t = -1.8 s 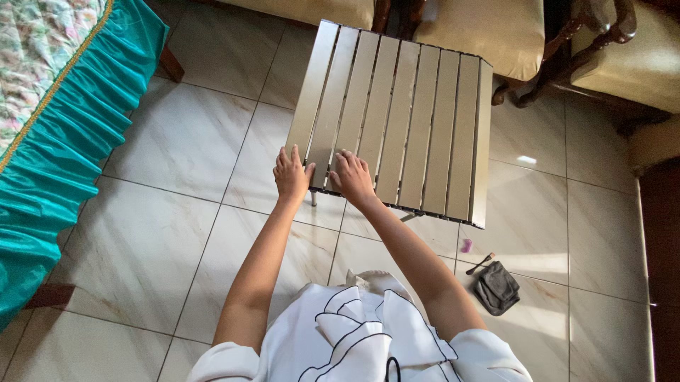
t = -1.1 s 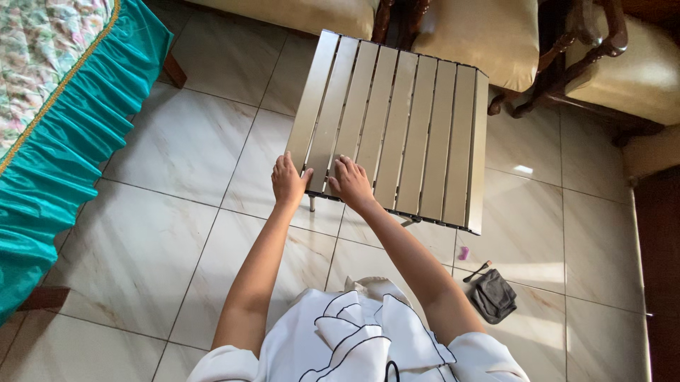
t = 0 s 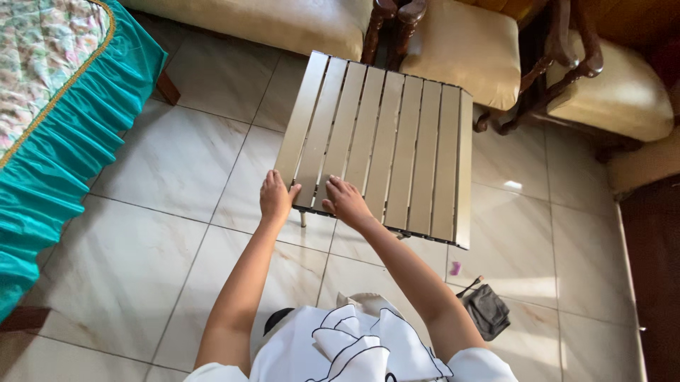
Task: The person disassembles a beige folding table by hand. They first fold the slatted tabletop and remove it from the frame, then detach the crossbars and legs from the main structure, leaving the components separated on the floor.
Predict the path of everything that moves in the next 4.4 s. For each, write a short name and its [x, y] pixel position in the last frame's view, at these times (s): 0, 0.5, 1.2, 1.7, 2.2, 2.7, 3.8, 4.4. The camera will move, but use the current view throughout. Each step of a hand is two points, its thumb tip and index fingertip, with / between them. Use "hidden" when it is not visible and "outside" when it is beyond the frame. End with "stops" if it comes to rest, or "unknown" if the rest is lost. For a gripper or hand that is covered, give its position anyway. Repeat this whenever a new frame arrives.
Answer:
beige slatted roll-up tabletop: [376, 145] [378, 144] [378, 143] [376, 145] [376, 147] [378, 148] [372, 143] [369, 157]
left hand: [299, 187]/[275, 171] [300, 189]/[276, 172] [300, 193]/[280, 180] [297, 190]/[273, 170] [288, 188]/[277, 188] [288, 187]/[284, 189] [286, 175]/[284, 183] [286, 184]/[288, 194]
right hand: [325, 202]/[329, 183] [324, 200]/[330, 184] [324, 194]/[332, 186] [321, 197]/[329, 186] [321, 204]/[326, 187] [308, 188]/[315, 174] [277, 200]/[293, 181] [284, 215]/[309, 190]

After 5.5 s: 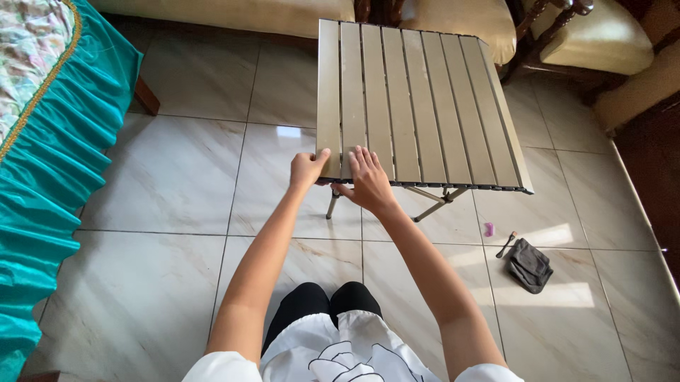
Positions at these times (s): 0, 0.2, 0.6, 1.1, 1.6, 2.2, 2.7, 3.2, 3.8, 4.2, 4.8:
left hand: [326, 150]/[322, 167] [310, 150]/[316, 155] [325, 162]/[327, 151] [325, 163]/[328, 152] [326, 164]/[328, 153] [327, 165]/[329, 153] [331, 165]/[329, 156] [329, 163]/[329, 152] [318, 127]/[331, 131] [330, 130]/[330, 134] [328, 126]/[325, 131]
right hand: [333, 186]/[354, 153] [330, 183]/[344, 151] [330, 181]/[339, 152] [331, 182]/[340, 153] [318, 177]/[340, 153] [317, 174]/[340, 155] [320, 162]/[340, 153] [319, 171]/[339, 150] [321, 161]/[342, 146] [317, 170]/[340, 149] [327, 168]/[340, 150]

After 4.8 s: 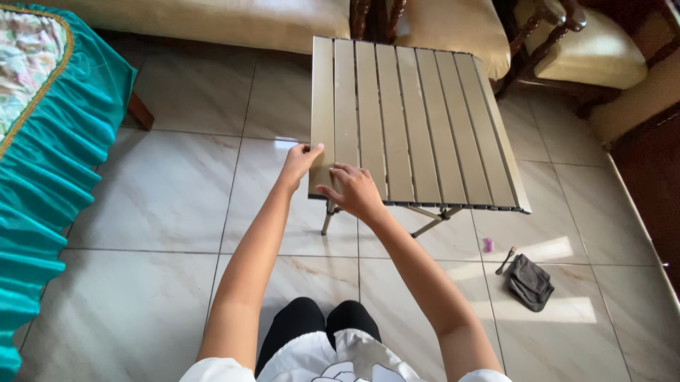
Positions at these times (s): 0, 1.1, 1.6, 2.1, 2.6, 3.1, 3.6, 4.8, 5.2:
left hand: [321, 147]/[319, 151] [337, 72]/[326, 78] [339, 77]/[329, 80] [338, 80]/[326, 83] [339, 51]/[325, 55] [338, 56]/[326, 57] [340, 58]/[325, 58] [346, 89]/[328, 88] [337, 90]/[326, 82]
right hand: [318, 191]/[333, 172] [348, 75]/[352, 65] [346, 79]/[350, 68] [347, 79]/[350, 70] [348, 80]/[352, 70] [348, 78]/[352, 67] [347, 82]/[353, 72] [327, 54]/[329, 56] [331, 41]/[336, 48]

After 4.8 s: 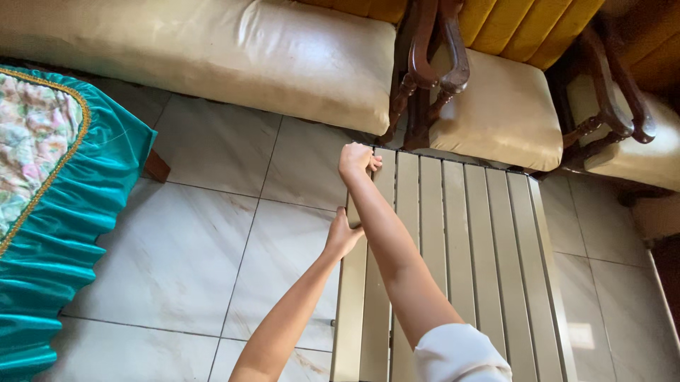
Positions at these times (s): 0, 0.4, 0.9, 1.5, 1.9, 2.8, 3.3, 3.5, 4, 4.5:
left hand: [370, 226]/[350, 215] [360, 223]/[348, 207] [369, 215]/[354, 204] [365, 224]/[349, 223] [367, 234]/[356, 228] [368, 243]/[344, 229] [358, 252]/[350, 249] [363, 251]/[347, 242] [372, 240]/[354, 241] [368, 235]/[362, 227]
right hand: [354, 155]/[356, 155] [360, 149]/[365, 154] [360, 152]/[370, 162] [368, 214]/[370, 205] [368, 228]/[372, 208] [370, 233]/[371, 217] [366, 257]/[368, 244] [359, 275]/[366, 256] [356, 285]/[372, 264] [365, 274]/[376, 253]

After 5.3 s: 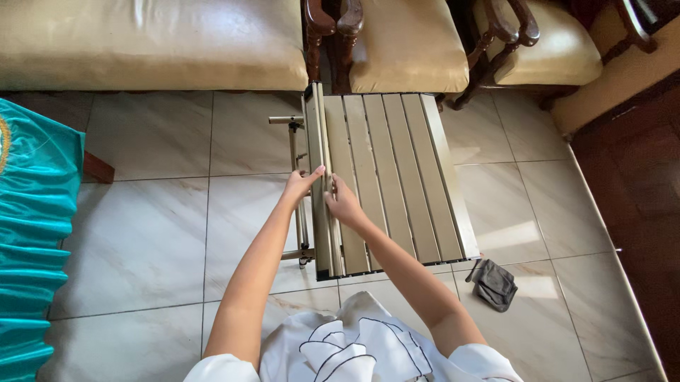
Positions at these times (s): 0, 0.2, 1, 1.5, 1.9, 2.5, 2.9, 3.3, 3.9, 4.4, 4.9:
beige slatted roll-up tabletop: [380, 178] [382, 179] [388, 180] [391, 180] [394, 179] stops
left hand: [322, 168]/[302, 173] [327, 168]/[304, 172] [334, 175]/[324, 173] [339, 187]/[333, 184] [348, 189]/[344, 194] [361, 194]/[345, 186] [364, 195]/[345, 186] [354, 179]/[347, 186] [359, 179]/[349, 183] [372, 183]/[356, 182] [377, 192]/[369, 194]
right hand: [326, 194]/[334, 176] [323, 201]/[334, 179] [352, 193]/[356, 180] [356, 194]/[359, 180] [360, 195]/[361, 180] [366, 194]/[368, 185] [373, 186]/[375, 175] [374, 192]/[375, 178] [380, 191]/[380, 177] [394, 192]/[393, 178] [399, 194]/[397, 185]

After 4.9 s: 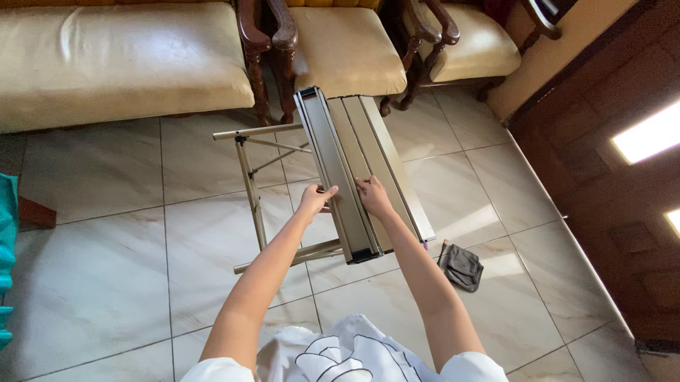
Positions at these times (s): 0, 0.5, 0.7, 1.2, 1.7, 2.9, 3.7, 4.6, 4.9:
beige slatted roll-up tabletop: [356, 173] [355, 173] [354, 173] [357, 172] [362, 167] [365, 161] [366, 159] stops
left hand: [336, 187]/[330, 191] [324, 183]/[324, 187] [324, 183]/[325, 187] [337, 177]/[331, 183] [349, 185]/[349, 190] [363, 179]/[349, 186] [369, 177]/[354, 187] [362, 180]/[356, 183] [364, 179]/[356, 181]
right hand: [359, 187]/[356, 179] [325, 208]/[352, 180] [329, 209]/[351, 181] [340, 202]/[361, 185] [361, 189]/[367, 183] [379, 180]/[379, 186] [387, 175]/[390, 164] [379, 188]/[391, 175] [382, 186]/[392, 174]

